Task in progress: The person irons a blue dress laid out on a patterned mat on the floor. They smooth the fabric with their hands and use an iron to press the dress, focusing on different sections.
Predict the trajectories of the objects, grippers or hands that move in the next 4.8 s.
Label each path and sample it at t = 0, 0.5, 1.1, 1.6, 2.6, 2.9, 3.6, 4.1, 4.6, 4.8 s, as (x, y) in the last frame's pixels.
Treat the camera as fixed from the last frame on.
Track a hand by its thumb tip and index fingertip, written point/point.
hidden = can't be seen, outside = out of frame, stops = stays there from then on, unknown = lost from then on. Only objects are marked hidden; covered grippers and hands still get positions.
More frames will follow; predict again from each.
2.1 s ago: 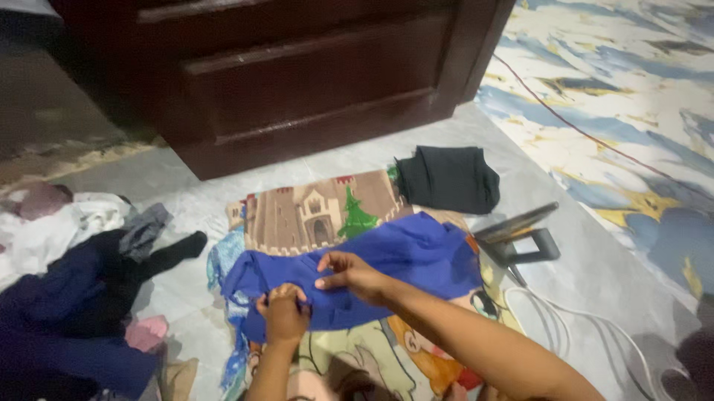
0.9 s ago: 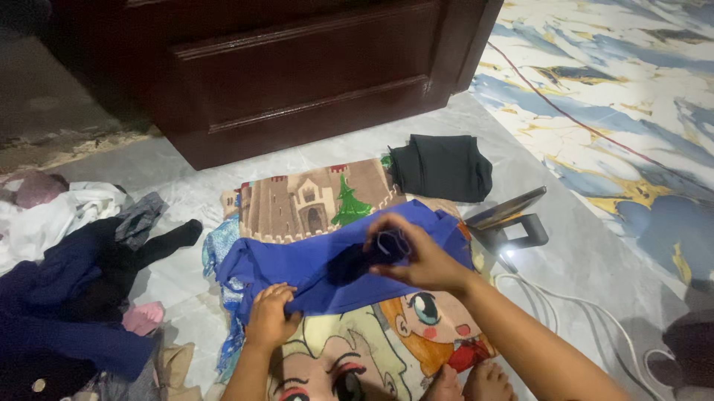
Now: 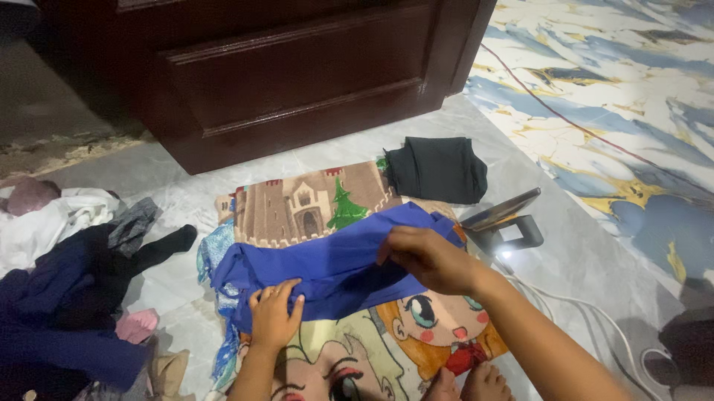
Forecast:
blue dress: (332, 270) (336, 272) (339, 271) (339, 268) (349, 297) (354, 301) (335, 297) (333, 294) (336, 285) (331, 287)
clothes iron with white cord: (502, 222) (502, 222) (502, 222) (502, 222) (502, 222) (502, 222) (516, 253) (508, 251) (502, 250) (499, 234)
left hand: (304, 298)/(299, 278) (345, 293)/(343, 283) (327, 287)/(329, 271) (332, 304)/(320, 297) (336, 283)/(319, 256) (351, 310)/(334, 277) (395, 310)/(376, 275) (456, 313)/(442, 272) (457, 317)/(446, 275) (446, 312)/(431, 269)
right hand: (391, 260)/(384, 262) (408, 282)/(401, 284) (391, 265)/(410, 252) (391, 257)/(394, 250) (446, 257)/(444, 231) (405, 312)/(408, 269) (508, 268)/(531, 267) (496, 265)/(525, 264) (497, 267)/(509, 264) (496, 238)/(513, 234)

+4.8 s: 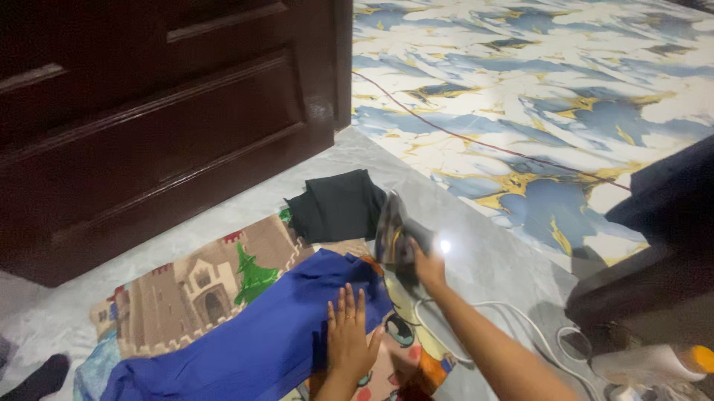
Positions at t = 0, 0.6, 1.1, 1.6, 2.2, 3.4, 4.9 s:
blue dress: (259, 343) (287, 333) (301, 320) (278, 355) (261, 352) (258, 352) (263, 361)
clothes iron with white cord: (402, 239) (207, 365) (173, 391) (321, 298) (337, 285) (398, 258) (375, 264)
left hand: (381, 327)/(356, 289) (256, 359)/(222, 341) (263, 361)/(228, 343) (310, 343)/(279, 316) (322, 339)/(297, 312) (369, 320)/(342, 287) (312, 340)/(289, 315)
right hand: (411, 241)/(424, 233) (296, 294)/(307, 283) (279, 318)/(287, 313) (356, 269)/(369, 259) (357, 268)/(368, 261) (423, 265)/(435, 265) (356, 305)/(390, 274)

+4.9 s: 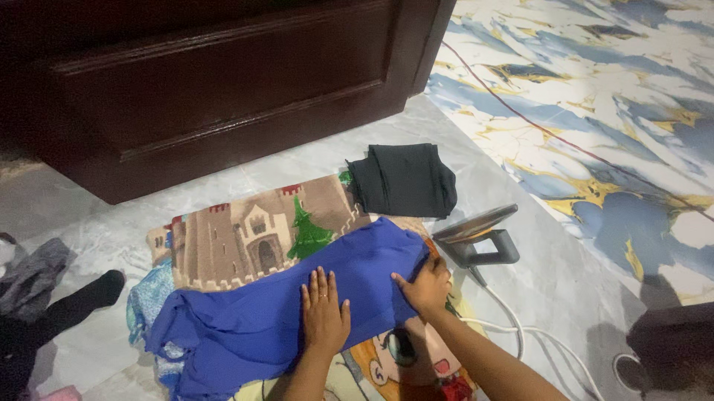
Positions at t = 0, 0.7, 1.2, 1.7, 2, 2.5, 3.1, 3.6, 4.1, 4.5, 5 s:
blue dress: (296, 310) (300, 306) (268, 316) (244, 332) (240, 333) (234, 322) (229, 314) (243, 343) (232, 326) (196, 322) (196, 322)
clothes iron with white cord: (480, 237) (480, 237) (480, 237) (480, 237) (480, 237) (480, 237) (480, 237) (480, 237) (480, 237) (480, 237) (447, 238)
left hand: (346, 301)/(327, 272) (349, 297)/(327, 270) (231, 293)/(255, 278) (241, 313)/(196, 305) (266, 320)/(244, 295) (226, 322)/(193, 313) (182, 324)/(161, 325) (267, 312)/(245, 292) (297, 312)/(273, 286) (349, 296)/(331, 263) (413, 302)/(411, 266)
right hand: (393, 277)/(433, 254) (399, 269)/(412, 259) (250, 320)/(266, 278) (289, 297)/(293, 262) (290, 300)/(296, 264) (308, 333)/(311, 279) (305, 356)/(289, 320) (292, 352)/(289, 294) (323, 301)/(331, 261) (405, 271)/(444, 247) (424, 259)/(459, 244)

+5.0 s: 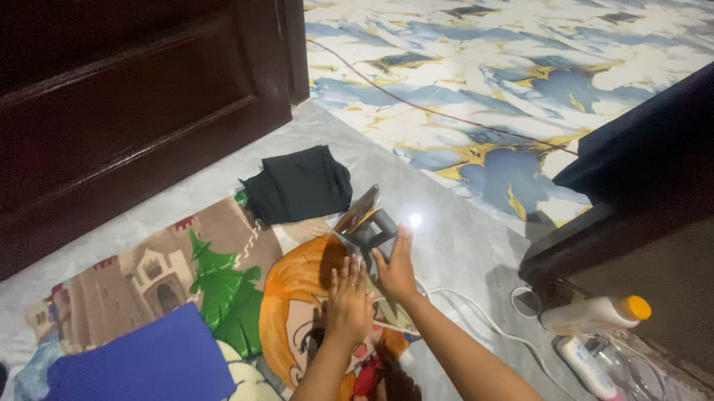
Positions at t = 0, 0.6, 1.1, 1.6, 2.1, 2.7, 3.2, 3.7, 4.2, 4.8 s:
blue dress: (145, 365) (145, 365) (188, 366) (219, 372) (217, 385) (194, 386) (131, 397) stops
clothes iron with white cord: (366, 226) (317, 222) (183, 371) (167, 374) (226, 335) (264, 308) (281, 237) (285, 259) (291, 248) (286, 251)
left hand: (371, 294)/(361, 261) (287, 304)/(263, 279) (176, 391)/(128, 393) (190, 394)/outside (243, 367)/(196, 361) (256, 347)/(218, 332) (276, 309)/(245, 288) (279, 311)/(249, 290) (264, 312)/(233, 293) (220, 316)/(190, 293)
right hand: (375, 250)/(403, 227) (334, 212)/(348, 197) (237, 349)/(247, 319) (214, 357)/(226, 327) (231, 312)/(240, 289) (262, 291)/(279, 278) (299, 251)/(300, 242) (302, 275)/(310, 261) (294, 286)/(335, 255) (253, 319)/(239, 284)

